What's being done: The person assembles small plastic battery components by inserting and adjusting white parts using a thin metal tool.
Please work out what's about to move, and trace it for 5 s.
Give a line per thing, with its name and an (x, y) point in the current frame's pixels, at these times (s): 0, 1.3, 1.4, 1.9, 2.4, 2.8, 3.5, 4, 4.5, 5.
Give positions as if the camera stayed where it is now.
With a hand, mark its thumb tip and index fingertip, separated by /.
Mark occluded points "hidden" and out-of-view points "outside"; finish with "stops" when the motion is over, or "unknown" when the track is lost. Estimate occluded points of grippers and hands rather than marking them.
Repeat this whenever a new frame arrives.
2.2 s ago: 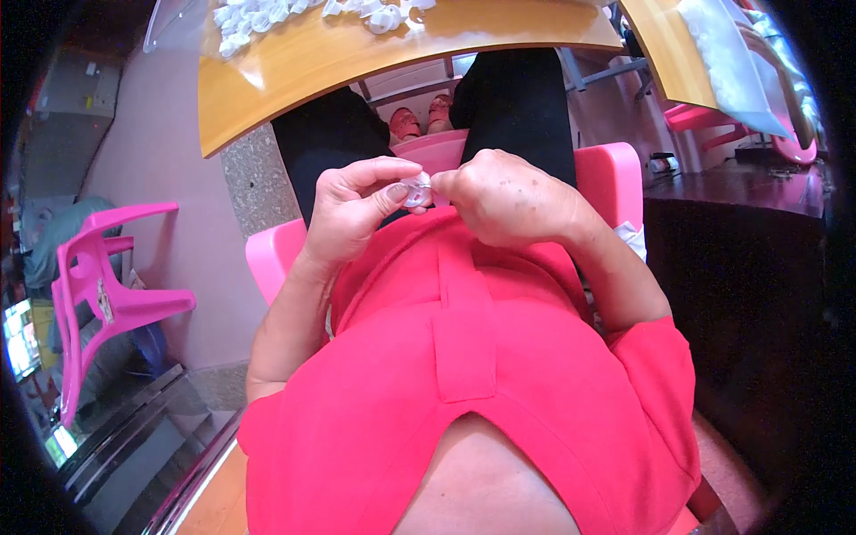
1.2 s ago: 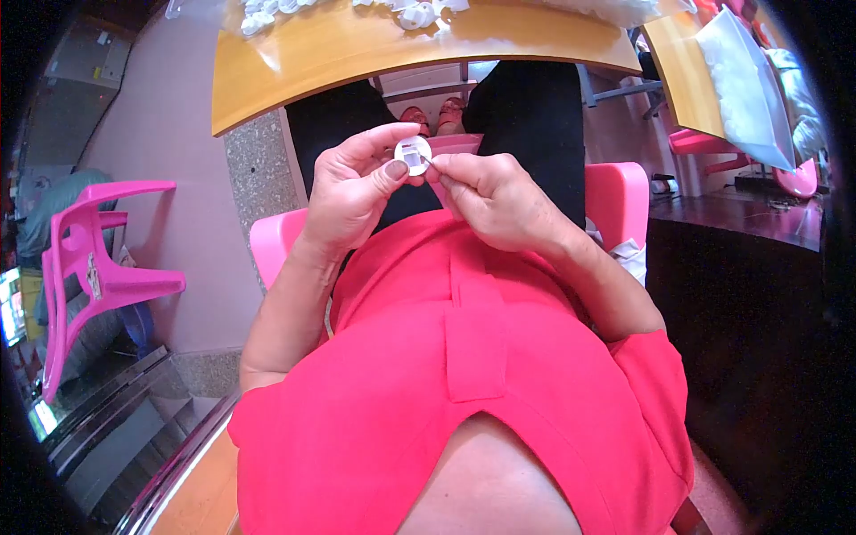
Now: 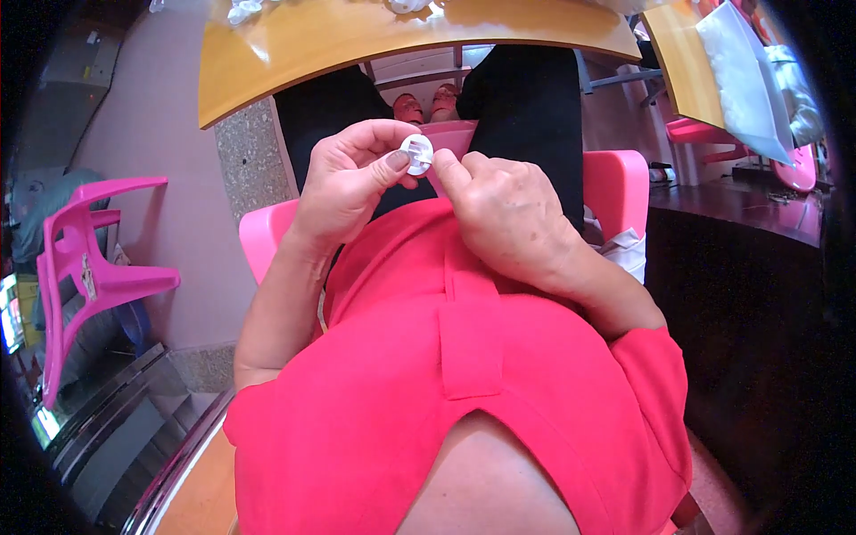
thin metal tool: (428, 162) (426, 166) (426, 166) (430, 170) (437, 171) (442, 172) (431, 176) (440, 143) (443, 137) (436, 145)
round white plastic part: (416, 155) (407, 154) (409, 154) (420, 164) (425, 170) (430, 169) (408, 171) (332, 81) hidden hidden
left hand: (407, 155)/(417, 134) (381, 145)/(409, 127) (384, 147)/(411, 129) (409, 160)/(424, 143) (421, 166)/(430, 154) (417, 160)/(429, 148) (382, 150)/(407, 146) (297, 74)/(313, 49) outside (386, 12)/outside
right hand: (463, 188)/(456, 169) (469, 196)/(464, 174) (464, 195)/(467, 178) (469, 196)/(457, 164) (454, 190)/(459, 173) (485, 191)/(470, 174) (485, 201)/(457, 169) (490, 178)/(470, 148) (485, 167)/(482, 152) (473, 173)/(469, 150)

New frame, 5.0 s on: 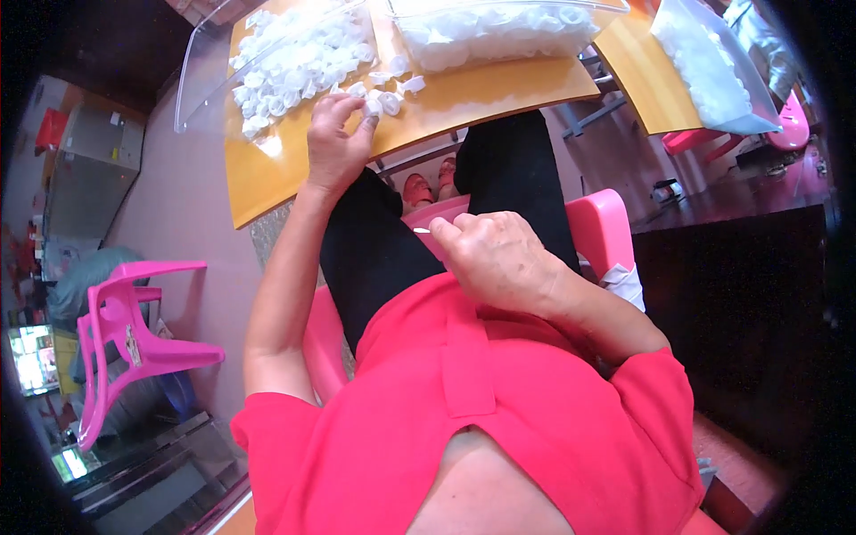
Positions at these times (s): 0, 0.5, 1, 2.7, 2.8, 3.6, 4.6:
round white plastic part: (372, 104) (375, 221) (401, 242) (391, 239) (391, 240) (397, 233) (396, 232)
left hand: (370, 118)/(368, 107) (347, 225)/(369, 192) (387, 259)/(386, 222) (383, 238)/(387, 221) stops
right hand: (456, 249)/(450, 231) (441, 250)/(428, 233) (418, 242)/(416, 241) (438, 260)/(406, 229) (438, 260)/(406, 230) (439, 255)/(416, 229) (432, 249)/(413, 239)

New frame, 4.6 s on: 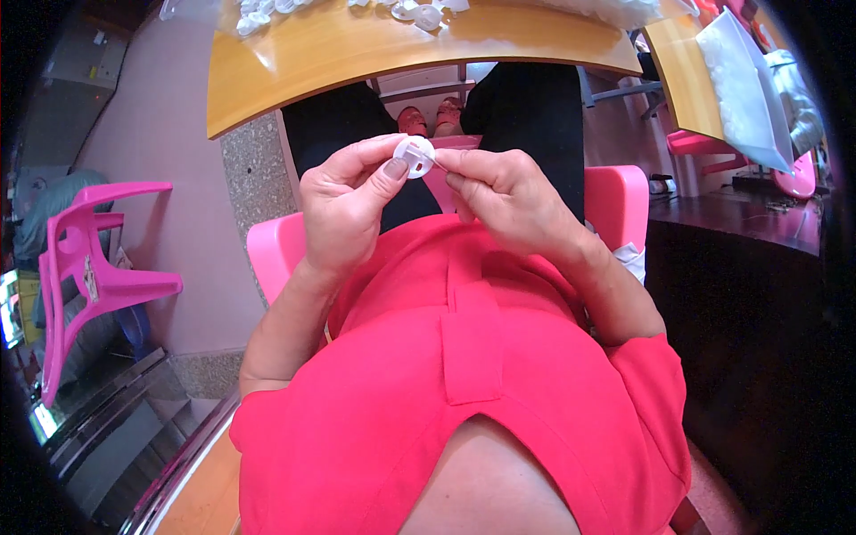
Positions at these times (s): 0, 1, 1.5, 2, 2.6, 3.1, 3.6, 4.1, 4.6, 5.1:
round white plastic part: (415, 156) (415, 156) (415, 156) (417, 159) (426, 175) (420, 168) (432, 181) (412, 155) (411, 151) (419, 158)
right hand: (454, 184)/(430, 169) (462, 181)/(436, 148) (461, 190)/(450, 164) (457, 195)/(453, 173) (475, 203)/(460, 187) (468, 199)/(463, 179) (466, 210)/(465, 195) (438, 175)/(432, 182) (433, 175)/(427, 188) (429, 181)/(427, 181)

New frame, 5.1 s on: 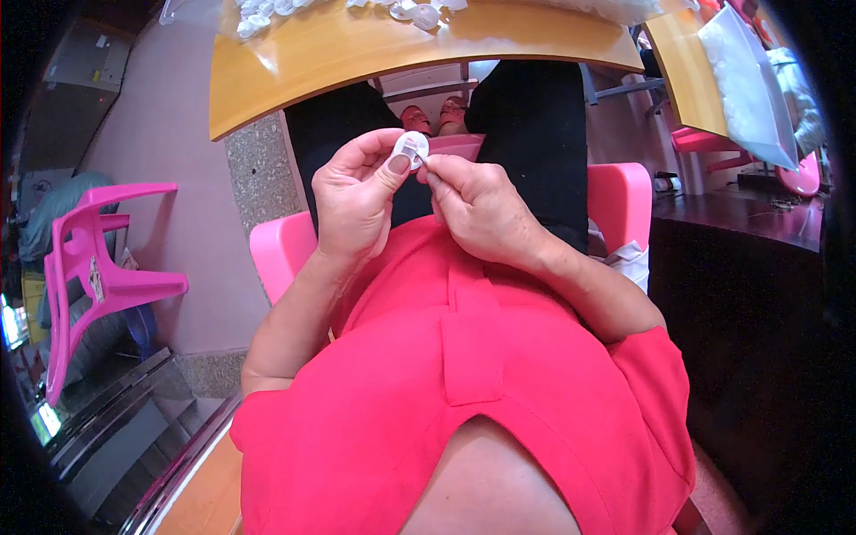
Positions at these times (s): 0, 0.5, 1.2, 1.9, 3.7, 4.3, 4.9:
thin metal tool: (423, 160) (433, 163) (448, 168) hidden (447, 159) (464, 141) (490, 83)
round white plastic part: (419, 158) (426, 165) (422, 169) (433, 181) (419, 166) hidden hidden
round white plastic part: (425, 17) (425, 17) (425, 17) (425, 17) (425, 17) (425, 17) (433, 70)
right hand: (429, 180)/(427, 181) (454, 199)/(459, 192) (493, 200)/(484, 181) (470, 213)/(477, 197) (491, 184)/(484, 172) (501, 174)/(501, 163) (493, 129)/(492, 99)

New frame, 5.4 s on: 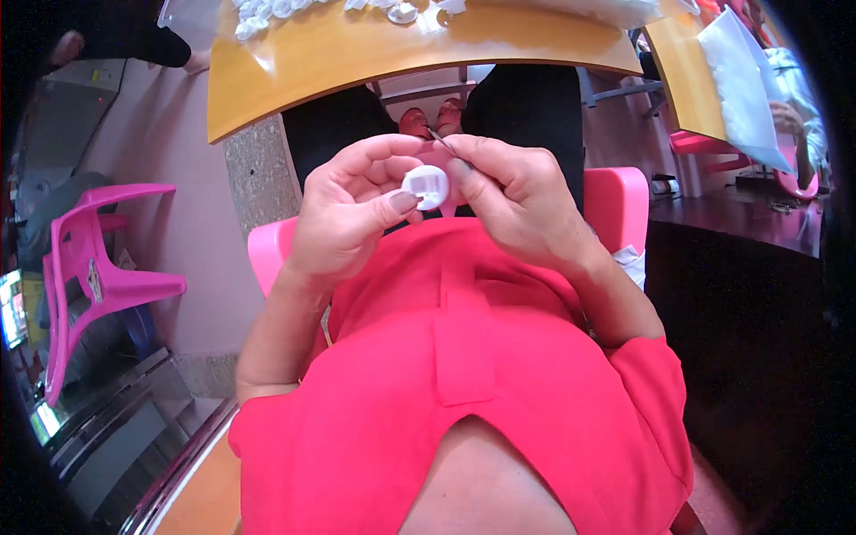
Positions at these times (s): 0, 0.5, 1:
thin metal tool: (440, 140) (420, 196) (419, 195)
round white plastic part: (425, 187) (397, 185) (399, 187)
left hand: (409, 192)/(415, 147) (392, 209)/(392, 153) (397, 210)/(399, 160)
right hand: (456, 176)/(443, 154) (458, 218)/(429, 186) (461, 218)/(427, 186)

